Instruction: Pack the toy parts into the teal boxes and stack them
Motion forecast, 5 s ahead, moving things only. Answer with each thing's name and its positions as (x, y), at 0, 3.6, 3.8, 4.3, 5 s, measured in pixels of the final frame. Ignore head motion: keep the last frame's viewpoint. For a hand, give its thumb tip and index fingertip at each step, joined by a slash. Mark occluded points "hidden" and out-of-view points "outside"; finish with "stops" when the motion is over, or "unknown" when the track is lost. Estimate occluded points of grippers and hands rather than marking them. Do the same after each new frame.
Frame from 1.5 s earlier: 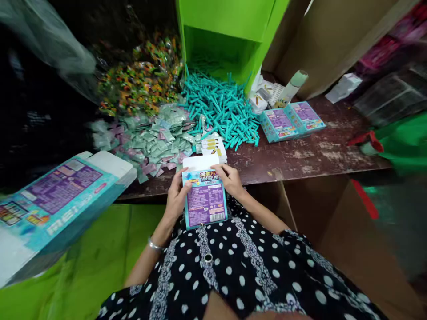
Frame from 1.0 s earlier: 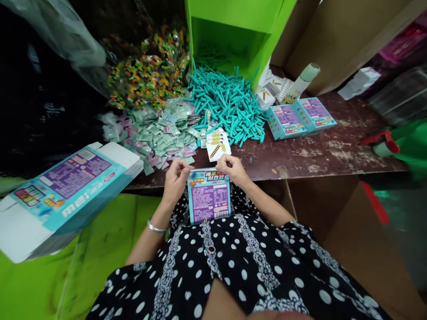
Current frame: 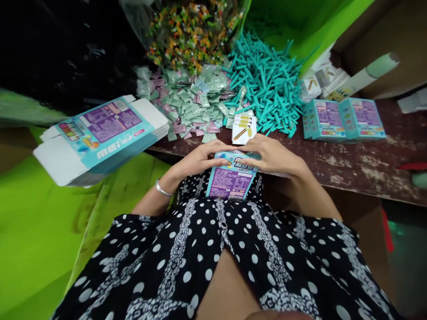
teal and purple toy box: (232, 176) (356, 119) stops
teal and purple toy box: (103, 133) (204, 173) (208, 167) (222, 142) (217, 170)
right hand: (235, 164)/(232, 154) (229, 177)/(224, 176) (230, 176)/(220, 171) (248, 127)/(257, 92) (228, 139)/(236, 140)

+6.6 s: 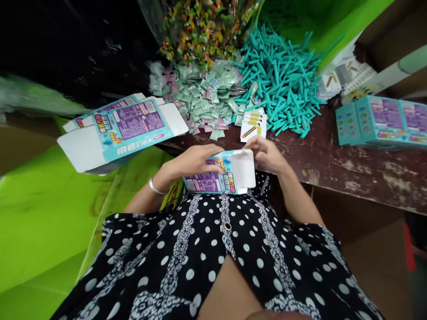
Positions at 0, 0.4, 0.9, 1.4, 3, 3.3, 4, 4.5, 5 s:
teal and purple toy box: (217, 173) (208, 169) (206, 165) (209, 158) (208, 151) (202, 155) (209, 147) (222, 149) (218, 144)
white picture card: (252, 131) (252, 131) (250, 130) (239, 125) hidden hidden hidden hidden hidden
teal plastic stick: hidden hidden hidden hidden (190, 33) (98, 72) (248, 44) (242, 98) hidden
left hand: (224, 171)/(226, 154) (215, 160)/(213, 155) (213, 154)/(208, 153) (215, 146)/(210, 145) (208, 135)/(206, 138) (208, 136)/(208, 136) (207, 130)/(205, 136) (219, 130)/(217, 129) (216, 130)/(213, 132)
right hand: (246, 153)/(246, 147) (255, 143)/(255, 134) (254, 142)/(257, 136) (256, 122)/(259, 129) (186, 53)/(198, 61) (107, 90)/(109, 80) (218, 65)/(238, 74) (225, 112)/(234, 111) (221, 53)/(218, 48)

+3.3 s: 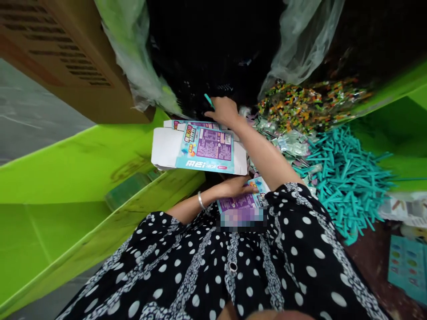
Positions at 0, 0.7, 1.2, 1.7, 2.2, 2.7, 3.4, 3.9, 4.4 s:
teal and purple toy box: (242, 201) (254, 200) (266, 210) (263, 201) (264, 197) (276, 209) (277, 221) (271, 236) (280, 247)
teal plastic stick: (209, 100) (351, 160) (318, 190) hidden hidden hidden hidden hidden hidden
bag of colorful beads: hidden hidden hidden hidden (340, 108) (307, 192) hidden hidden hidden
left hand: (260, 191)/(255, 186) (264, 188)/(254, 186) (276, 196)/(269, 188) (271, 192)/(261, 186) (269, 186)/(260, 184) (281, 195)/(272, 188) (279, 208)/(275, 176) (284, 200)/(270, 197) (302, 222)/(295, 220)
right hand: (206, 113)/(212, 107) (313, 157)/(323, 168) (296, 191)/(301, 191) (303, 133)/(301, 127) (350, 104)/(353, 110) (308, 184)/(313, 192) (325, 212)/(317, 205) (308, 229)/(303, 228) (312, 238)/(296, 226)

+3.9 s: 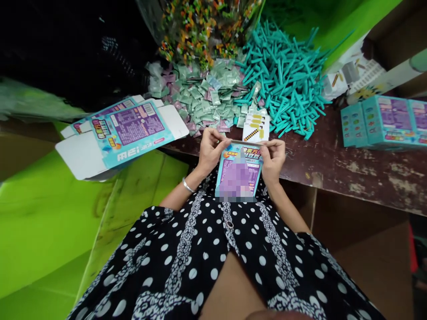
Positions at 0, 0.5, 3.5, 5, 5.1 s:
teal and purple toy box: (239, 171) (245, 174) (336, 124) stops
teal and purple toy box: (125, 135) (125, 135) (215, 178) (232, 160) (231, 162)
left hand: (229, 134)/(222, 140) (250, 143)/(247, 145) (240, 156)/(236, 172) (218, 130)/(217, 139) (219, 132)/(214, 135)
right hand: (261, 146)/(261, 147) (261, 150)/(250, 149) (227, 200)/(218, 186) (250, 135)/(250, 142) (250, 136)/(252, 140)

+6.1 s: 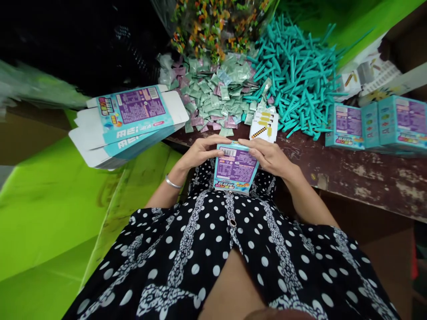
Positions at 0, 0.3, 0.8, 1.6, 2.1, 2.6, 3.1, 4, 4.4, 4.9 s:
teal and purple toy box: (236, 169) (229, 126) (220, 170) (211, 161) (201, 169) (207, 156) (212, 153) (212, 156) (210, 157) (215, 152)
white picture card: (262, 132) (262, 132) (262, 132) (247, 138) hidden hidden hidden hidden hidden hidden
teal plastic stick: hidden hidden hidden hidden hidden hidden (286, 130) (173, 64) (172, 39) (254, 114)
left hand: (225, 155)/(231, 145) (198, 125)/(196, 111) (228, 170)/(225, 155) (217, 155)/(206, 149) (205, 160)/(199, 156) (209, 145)/(200, 146) (216, 142)/(211, 139) (216, 142)/(213, 136) (213, 141)/(213, 136) (217, 136)/(213, 134)
right hand: (249, 150)/(236, 141) (261, 161)/(261, 135) (253, 152)/(260, 134) (251, 130)/(256, 135) (230, 124)/(226, 122) (226, 109)/(228, 117) (290, 132)/(283, 130) (154, 47)/(155, 43) (148, 24)/(153, 22) (226, 121)/(231, 112)

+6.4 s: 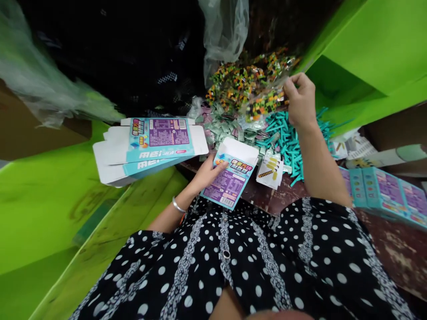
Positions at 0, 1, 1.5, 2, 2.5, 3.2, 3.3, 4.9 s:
teal and purple toy box: (229, 176) (247, 191) (248, 207) (253, 214) (258, 217) (351, 187) (353, 187) (366, 204)
teal and purple toy box: (158, 140) (158, 140) (158, 140) (158, 140) (158, 140) (162, 139) (161, 140) (233, 208)
left hand: (228, 161)/(223, 156) (241, 177)/(228, 151) (242, 178)/(233, 178) (261, 186)/(254, 183) (258, 203)/(266, 195) (181, 156)/(175, 152) (180, 156)/(174, 153) (242, 182)/(247, 196)
right hand: (285, 74)/(284, 86) (282, 160)/(275, 156) (269, 187)/(271, 189) (265, 195)/(254, 184) (265, 206)/(256, 192) (359, 203)/(351, 210) (359, 203)/(352, 210) (263, 233)/(242, 214)

